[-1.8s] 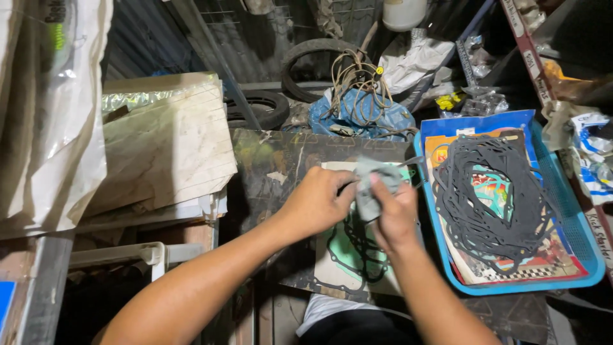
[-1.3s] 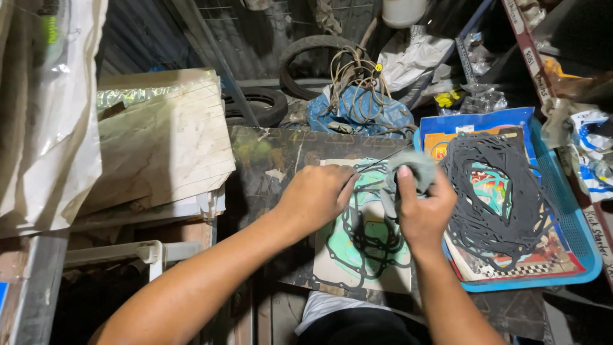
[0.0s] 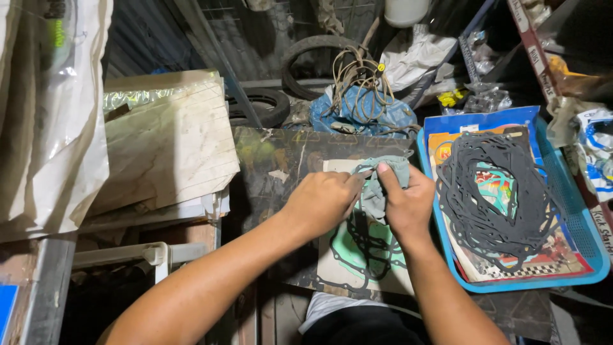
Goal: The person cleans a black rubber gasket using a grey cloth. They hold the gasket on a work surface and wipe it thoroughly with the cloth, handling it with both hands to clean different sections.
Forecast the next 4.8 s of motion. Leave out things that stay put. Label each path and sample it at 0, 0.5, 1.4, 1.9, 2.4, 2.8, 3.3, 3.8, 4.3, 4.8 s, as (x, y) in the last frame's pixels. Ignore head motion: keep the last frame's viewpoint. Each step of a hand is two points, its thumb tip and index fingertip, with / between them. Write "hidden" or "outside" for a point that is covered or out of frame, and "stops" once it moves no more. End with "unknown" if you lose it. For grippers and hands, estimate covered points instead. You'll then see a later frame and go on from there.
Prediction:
grey cloth: (381, 184) (412, 175) (435, 197) (408, 201) (412, 200) (397, 214) (406, 193) (378, 204) (444, 206) (396, 217)
black rubber gasket: (372, 206) (381, 201) (384, 219) (374, 223) (380, 217) (364, 221) (376, 219) (370, 223) (388, 225) (375, 216)
left hand: (355, 192)/(354, 185) (354, 187)/(349, 184) (355, 202)/(349, 196) (355, 210)/(352, 203) (357, 193)/(354, 192) (364, 195)/(367, 193) (369, 194)/(372, 197) (362, 203)/(360, 207) (376, 202)/(375, 205) (370, 199)/(372, 199)
right hand: (376, 166)/(379, 185) (409, 158)/(408, 171) (449, 175)/(434, 179) (402, 181)/(402, 190) (410, 190)/(413, 177) (384, 204)/(390, 196) (398, 194)/(427, 156) (377, 201)/(379, 201) (458, 208)/(467, 193) (386, 216)/(391, 216)

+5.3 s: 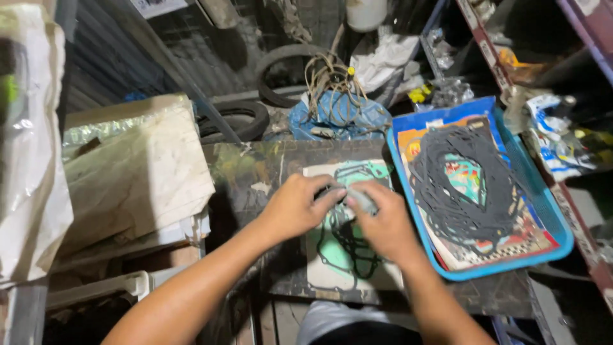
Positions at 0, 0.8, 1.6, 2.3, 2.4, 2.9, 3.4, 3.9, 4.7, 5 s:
grey cloth: (354, 201) (350, 196) (353, 194) (361, 202) (364, 207) (342, 206) (396, 179) (345, 183) (349, 193) (366, 182)
black rubber gasket: (343, 218) (335, 219) (321, 209) (308, 208) (314, 205) (335, 221) (348, 199) (333, 206) (340, 213) (344, 201)
left hand: (338, 196)/(339, 194) (329, 186)/(322, 197) (317, 173)/(312, 189) (304, 158)/(310, 177) (304, 164)/(301, 170) (324, 203)/(321, 201) (311, 174)/(314, 174) (320, 182)/(319, 182) (323, 197)/(324, 194) (326, 189)/(326, 186)
right hand: (347, 201)/(347, 192) (341, 196)/(338, 190) (350, 189)/(349, 186) (359, 187)/(359, 181) (360, 189)/(361, 188) (341, 206)/(336, 200) (398, 173)/(395, 163) (351, 193)/(343, 190) (337, 200)/(337, 196) (364, 175)/(364, 180)

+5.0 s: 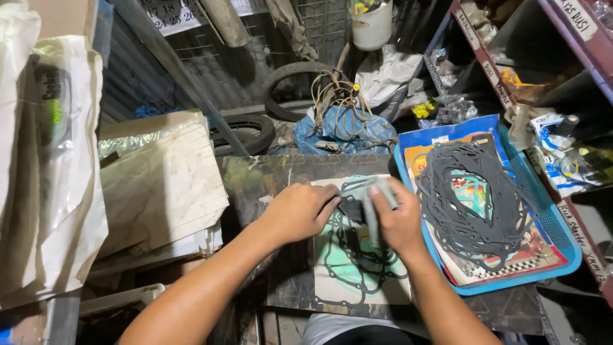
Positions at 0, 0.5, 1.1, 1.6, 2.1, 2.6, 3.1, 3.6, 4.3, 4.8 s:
grey cloth: (372, 196) (368, 185) (361, 171) (368, 195) (347, 219) (378, 190) (373, 207) (383, 214) (394, 199) (382, 196)
black rubber gasket: (351, 216) (347, 214) (338, 219) (341, 214) (343, 210) (339, 198) (342, 204) (341, 202) (345, 215) (349, 213)
left hand: (334, 203)/(333, 200) (334, 194)/(329, 194) (336, 194)/(339, 195) (336, 188)/(342, 193) (338, 192)/(340, 197) (320, 178)/(324, 184) (328, 186)/(333, 190) (320, 175)/(323, 180) (328, 197)/(322, 197) (332, 199)/(327, 199)
right hand: (370, 190)/(370, 194) (355, 198)/(360, 184) (363, 182)/(362, 173) (396, 175)/(396, 180) (351, 202)/(351, 202) (395, 180)/(390, 173) (362, 202)/(362, 201) (371, 198)/(366, 193) (402, 188)/(399, 186) (395, 197)/(393, 189)

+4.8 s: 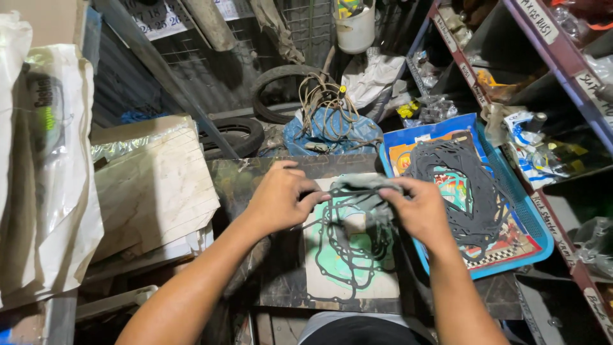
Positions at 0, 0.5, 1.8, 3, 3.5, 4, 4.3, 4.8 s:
grey cloth: (372, 194) (371, 191) (377, 198) (360, 184) (432, 230) (450, 234) (449, 249) (387, 224)
black rubber gasket: (340, 211) (332, 217) (343, 216) (354, 213) (391, 206) (411, 189) (399, 187) hidden
left hand: (323, 198)/(318, 198) (317, 199)/(310, 203) (329, 207)/(328, 206) (343, 202)/(339, 201) (382, 190)/(379, 190) (390, 202)/(396, 207) (354, 235)/(362, 231) (337, 205)/(336, 188)
right hand: (384, 194)/(382, 187) (389, 190)/(384, 187) (391, 195)/(389, 187) (369, 206)/(375, 202) (437, 200)/(429, 188) (446, 192)/(441, 182) (425, 208)/(421, 198) (385, 198)/(377, 191)

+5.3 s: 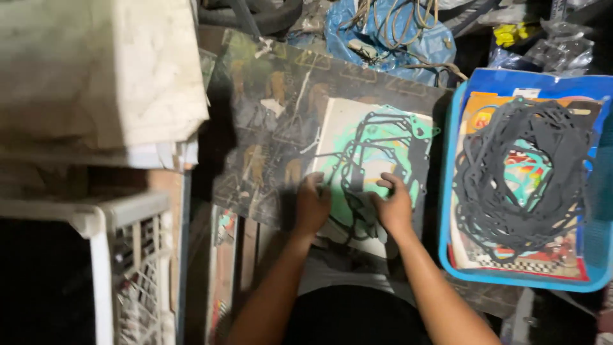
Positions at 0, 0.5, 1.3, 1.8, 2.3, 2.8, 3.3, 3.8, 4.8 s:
grey cloth: (368, 211) (374, 206) (415, 196) (356, 216) (355, 240) (338, 225) (371, 222) (368, 236) (336, 226)
black rubber gasket: (347, 190) (352, 184) (363, 214) (345, 230) (337, 239) (337, 239) (339, 226) (344, 233) (339, 240)
left hand: (326, 189)/(322, 174) (329, 179)/(331, 173) (338, 185)/(338, 183) (333, 219)/(329, 215) (331, 223)/(331, 221) (330, 219)/(326, 218) (328, 217)/(328, 214) (329, 222)/(329, 221) (324, 221)/(319, 217)
right hand: (371, 197)/(383, 176) (380, 187)/(387, 176) (436, 166)/(432, 156) (346, 210)/(348, 211) (365, 222)/(358, 220) (345, 220)/(341, 213) (386, 205)/(377, 196) (386, 210)/(378, 207) (344, 223)/(341, 221)

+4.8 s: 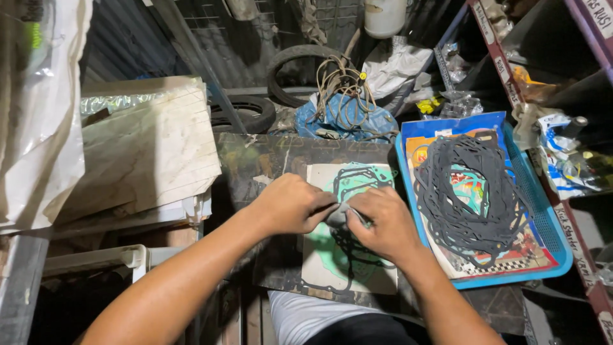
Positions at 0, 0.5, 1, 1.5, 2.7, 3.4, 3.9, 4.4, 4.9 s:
grey cloth: (339, 217) (338, 215) (363, 200) (382, 200) (334, 210) (333, 204) (334, 207) (388, 191) (352, 204)
black rubber gasket: (345, 232) (343, 231) (334, 213) (324, 201) (339, 230) (337, 227) (339, 228) (319, 206) (311, 209)
left hand: (327, 210)/(322, 206) (326, 206)/(323, 204) (323, 199)/(327, 195) (310, 185)/(311, 183) (328, 201)/(323, 196) (331, 192)/(326, 196) (331, 199)/(331, 196) (318, 171)/(315, 178) (319, 167)/(318, 178)
right hand: (348, 214)/(345, 211) (349, 209)/(342, 201) (391, 188)/(380, 183) (406, 190)/(398, 184) (346, 200)/(339, 194) (342, 199)/(335, 191) (344, 202)/(334, 195) (408, 186)/(396, 179) (367, 186)/(364, 190)

